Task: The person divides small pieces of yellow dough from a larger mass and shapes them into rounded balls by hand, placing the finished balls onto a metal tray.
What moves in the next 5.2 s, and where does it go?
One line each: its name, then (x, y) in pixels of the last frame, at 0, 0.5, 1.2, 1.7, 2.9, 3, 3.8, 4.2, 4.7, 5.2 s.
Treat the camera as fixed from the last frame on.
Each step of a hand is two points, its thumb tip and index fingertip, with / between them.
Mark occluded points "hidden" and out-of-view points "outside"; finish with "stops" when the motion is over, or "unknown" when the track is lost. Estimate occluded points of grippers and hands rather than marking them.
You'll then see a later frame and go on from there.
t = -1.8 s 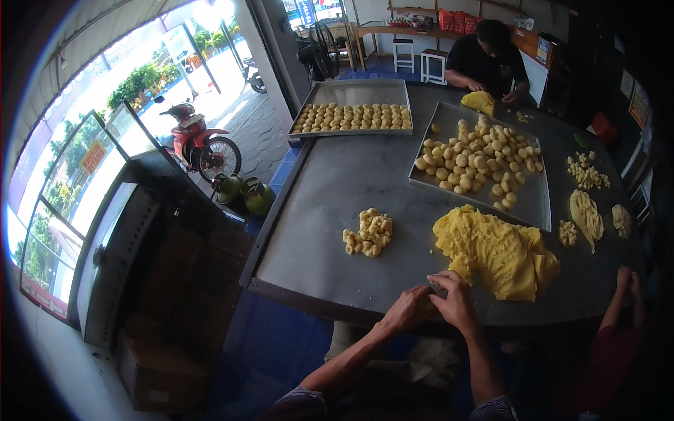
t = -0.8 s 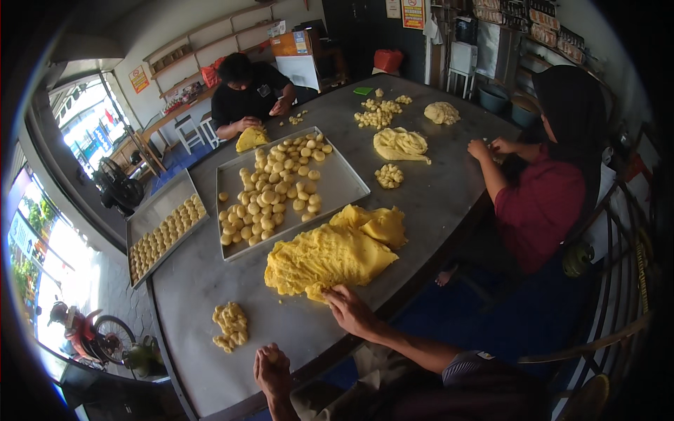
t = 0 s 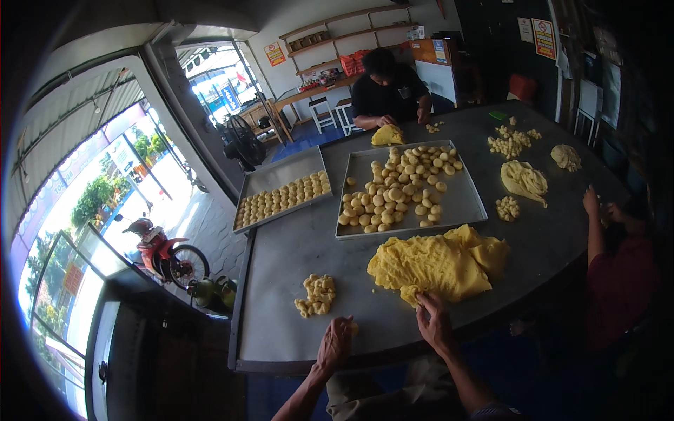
small pale dough piece: hidden hidden (303, 309) (305, 299) hidden hidden hidden (351, 331) (393, 314) (377, 323)
left hand: (349, 326)/(348, 321) (353, 305)/(348, 299) (304, 312)/(300, 304) (297, 296)/(300, 296) (362, 312)/(353, 309) (363, 305)/(354, 300) (354, 310)/(347, 303) (349, 326)/(345, 327) (385, 313)/(390, 315) (388, 329)/(383, 324)
right hand: (420, 308)/(420, 295) (422, 307)/(422, 291) (413, 301)/(417, 285) (425, 304)/(427, 286) (426, 304)/(423, 303) (427, 305)/(423, 306) (425, 314)/(418, 304) (432, 333)/(427, 313) (398, 324)/(395, 310) (376, 337)/(371, 327)

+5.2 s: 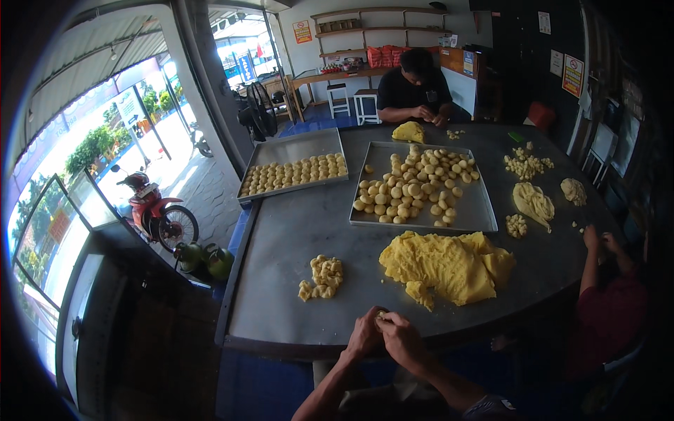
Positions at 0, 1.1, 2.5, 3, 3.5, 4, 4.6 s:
small pale dough piece: hidden hidden (299, 294) (303, 283) hidden hidden (359, 316)
left hand: (390, 323)/(385, 317) (372, 318)/(369, 313) (298, 296)/(295, 292) (299, 278)/(298, 278) (319, 286)/(320, 282) (341, 309)/(341, 297) (377, 288)/(365, 271)
right hand: (379, 329)/(376, 318) (422, 313)/(423, 301) (423, 311)/(428, 293) (424, 299)/(418, 287) (429, 303)/(428, 287) (432, 302)/(430, 291) (438, 305)/(432, 295)

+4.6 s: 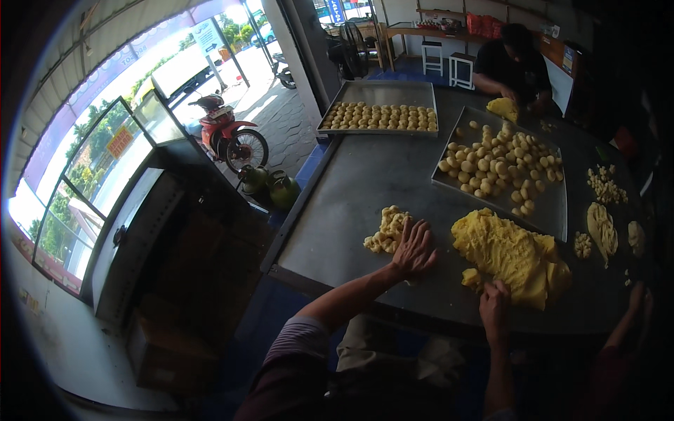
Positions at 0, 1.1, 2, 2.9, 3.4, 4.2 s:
small pale dough piece: (411, 280) (417, 287) (432, 293) (416, 286) (408, 282) hidden
left hand: (438, 257)/(431, 236) (419, 276)/(418, 275) (442, 298)/(439, 289) (426, 281)/(424, 279) (419, 249)/(412, 253) (377, 240)/(380, 233)
right hand: (487, 295)/(485, 282) (472, 302)/(475, 283) (437, 297)/(442, 274) (483, 289)/(487, 275) (473, 283)/(476, 270) (477, 290)/(484, 272)

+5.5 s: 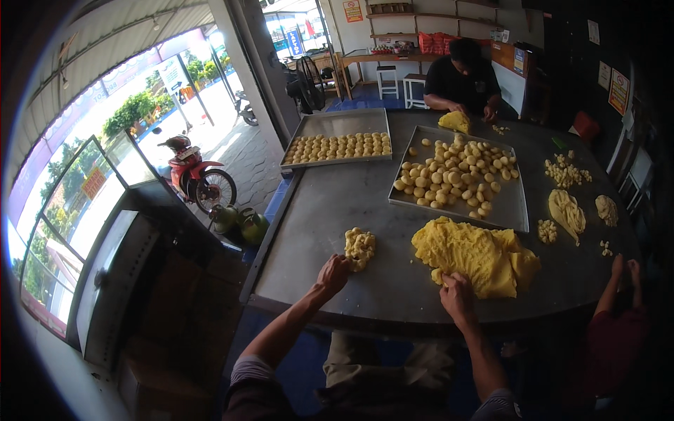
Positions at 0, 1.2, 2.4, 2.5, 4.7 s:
small yellow dough chunk: (439, 276) (450, 279) (444, 279) (444, 278) (454, 283)
small pale dough piece: (345, 262) (392, 301) (389, 287) (393, 287) (382, 289)
left hand: (345, 267)/(351, 263) (414, 276)/(409, 258) (388, 280)/(386, 281) (390, 279)/(389, 280) (380, 283)/(379, 282)
right hand: (446, 288)/(443, 274) (457, 294)/(455, 286) (444, 302)/(446, 292) (443, 303)/(445, 291) (453, 299)/(452, 286)

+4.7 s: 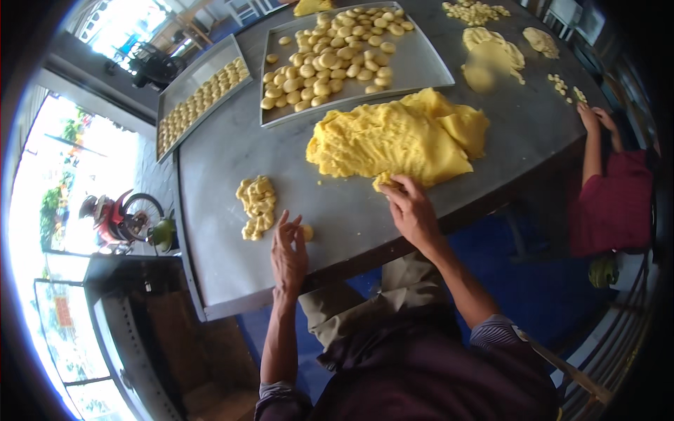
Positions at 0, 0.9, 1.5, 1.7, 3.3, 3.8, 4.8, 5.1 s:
small yellow dough chunk: (383, 182) (382, 185) (370, 182) (365, 178) (383, 185) (386, 181) hidden hidden
small pale dough piece: (305, 233) (270, 134) hidden hidden hidden hidden hidden hidden
left hand: (299, 228)/(298, 226) (259, 205)/(246, 185) (226, 226)/(228, 224) (220, 217)/(223, 211) (317, 217)/(308, 211) (321, 226)/(309, 222) (343, 219)/(336, 218) (343, 220)/(335, 216)
right hand: (392, 200)/(383, 187) (384, 202)/(381, 177) (368, 198)/(364, 187) (365, 197)/(365, 194) (404, 201)/(390, 185) (404, 186)/(394, 171) (343, 217)/(332, 209) (339, 219)/(330, 215)

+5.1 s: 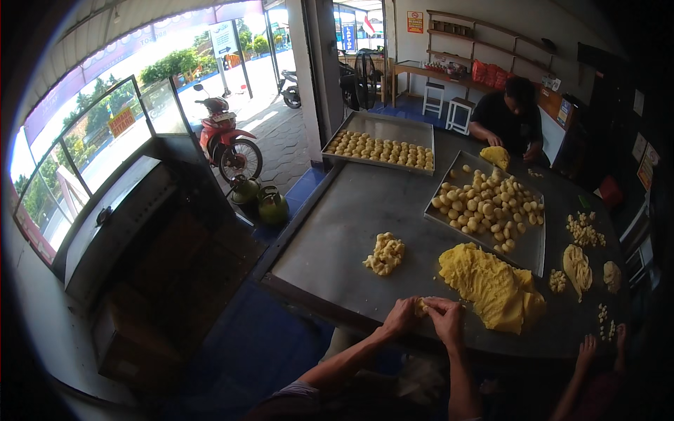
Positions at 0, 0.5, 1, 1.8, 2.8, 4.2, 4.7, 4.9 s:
small pale dough piece: (419, 307) hidden hidden (396, 305) hidden hidden hidden hidden
small pale dough piece: hidden hidden hidden hidden (367, 266) hidden (397, 313) hidden
left hand: (423, 312)/(419, 305) (431, 314)/(429, 308) (410, 288)/(412, 293) (411, 268)/(402, 271) (360, 264)/(360, 261) (412, 291)/(412, 286) (421, 289)/(421, 276) (415, 298)/(414, 285)
right hand: (427, 308)/(424, 301) (424, 308)/(427, 295) (463, 315)/(463, 306) (467, 285)/(477, 268) (458, 315)/(467, 298) (467, 319)/(466, 308) (471, 329)/(472, 317) (472, 336)/(476, 317)

